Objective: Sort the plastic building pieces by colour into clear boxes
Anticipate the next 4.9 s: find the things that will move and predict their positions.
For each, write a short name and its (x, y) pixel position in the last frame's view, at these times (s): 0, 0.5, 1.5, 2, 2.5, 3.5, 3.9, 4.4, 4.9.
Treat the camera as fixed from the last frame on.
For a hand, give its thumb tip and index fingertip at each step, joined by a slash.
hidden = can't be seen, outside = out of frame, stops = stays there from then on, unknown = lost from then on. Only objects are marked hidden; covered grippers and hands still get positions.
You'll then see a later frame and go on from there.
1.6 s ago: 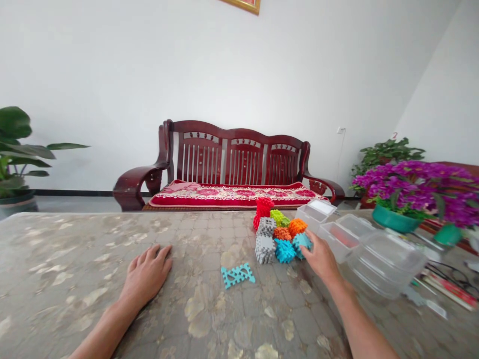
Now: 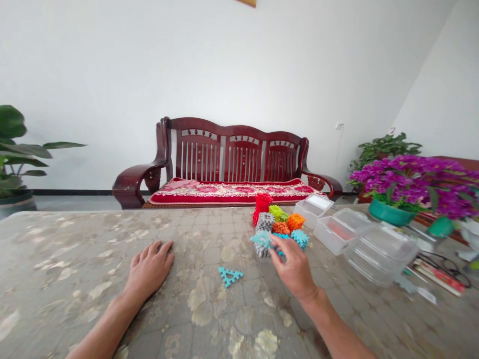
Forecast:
teal triangular building piece: (261, 239) (302, 232) hidden hidden hidden hidden hidden hidden hidden
teal triangular building piece: (229, 276) (229, 276) (228, 276) (225, 277) (226, 286) (232, 282) (231, 278) (231, 278) (291, 224)
right hand: (275, 250)/(269, 238) (309, 239)/(310, 227) (239, 278)/(237, 275) (239, 279)/(228, 273) (234, 283)/(226, 278) (241, 279)/(240, 279) (240, 280)/(242, 279) (240, 281)/(242, 281) (297, 231)/(295, 231)

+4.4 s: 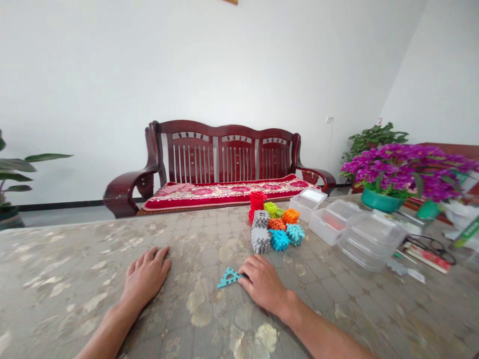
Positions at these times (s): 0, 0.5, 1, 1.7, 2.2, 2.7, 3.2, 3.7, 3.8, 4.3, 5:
teal triangular building piece: (229, 277) (285, 219) (295, 226) (294, 227) (293, 227) hidden hidden hidden hidden hidden hidden
right hand: (239, 279)/(240, 279) (291, 226)/(290, 226) (304, 229)/(305, 230) (302, 230)/(304, 233) (303, 230)/(303, 233) (304, 229)/(304, 231) (248, 270)/(246, 275) (244, 270)/(245, 277) (243, 270)/(245, 276) (244, 272)/(241, 276) (243, 273)/(239, 274)

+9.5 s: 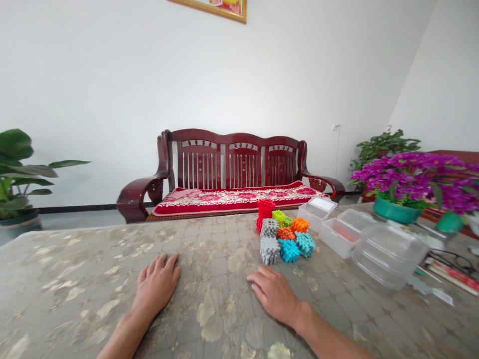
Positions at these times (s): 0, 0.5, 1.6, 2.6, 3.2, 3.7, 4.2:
left hand: (174, 267)/(176, 256) (174, 267)/(176, 256) (175, 267)/(175, 256) (191, 268)/(187, 253) (223, 263)/(223, 253) (229, 266)/(229, 254) (214, 263)/(222, 253)
right hand: (255, 285)/(249, 284) (255, 285)/(249, 285) (255, 286)/(249, 284) (238, 268)/(233, 266) (200, 282)/(196, 262) unknown

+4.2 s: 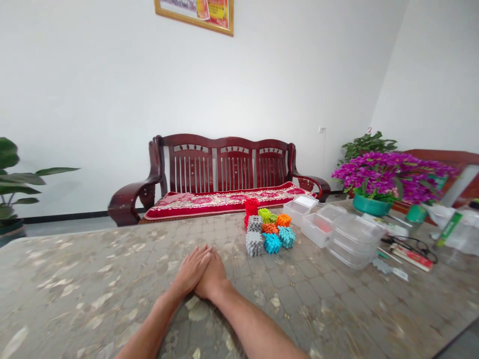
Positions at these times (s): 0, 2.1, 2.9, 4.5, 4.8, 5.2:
clear plastic box with hinged lid: (320, 228) (321, 210) (225, 217) (193, 258) (192, 263) (198, 263)
left hand: (203, 258)/(211, 250) (179, 253)/(175, 242) (171, 253)/(174, 245) (179, 239)/(195, 247) (180, 240)/(196, 246) (185, 241)/(200, 247)
right hand: (189, 277)/(191, 254) (302, 217)/(306, 213) (230, 241)/(222, 243) (176, 288)/(179, 278) (192, 272)/(187, 258) (256, 238)/(250, 229)

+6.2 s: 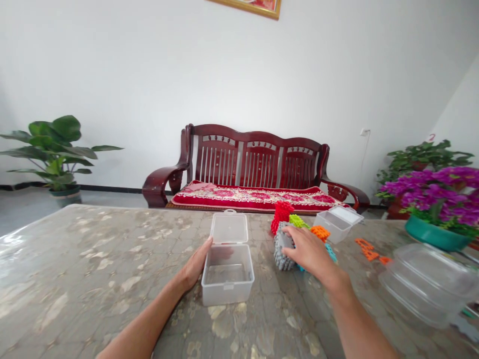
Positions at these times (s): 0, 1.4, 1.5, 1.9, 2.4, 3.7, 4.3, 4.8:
grey square building piece: (285, 240) (219, 276) stops
grey square building piece: hidden (285, 245) (284, 245) (283, 245) (267, 236) (237, 275) stops
right hand: (287, 249)/(282, 234) (290, 252)/(281, 238) (290, 256)/(279, 239) (291, 257)/(279, 240) (269, 249)/(262, 229) (291, 259)/(277, 241) (290, 254)/(278, 243) (290, 258)/(279, 243)

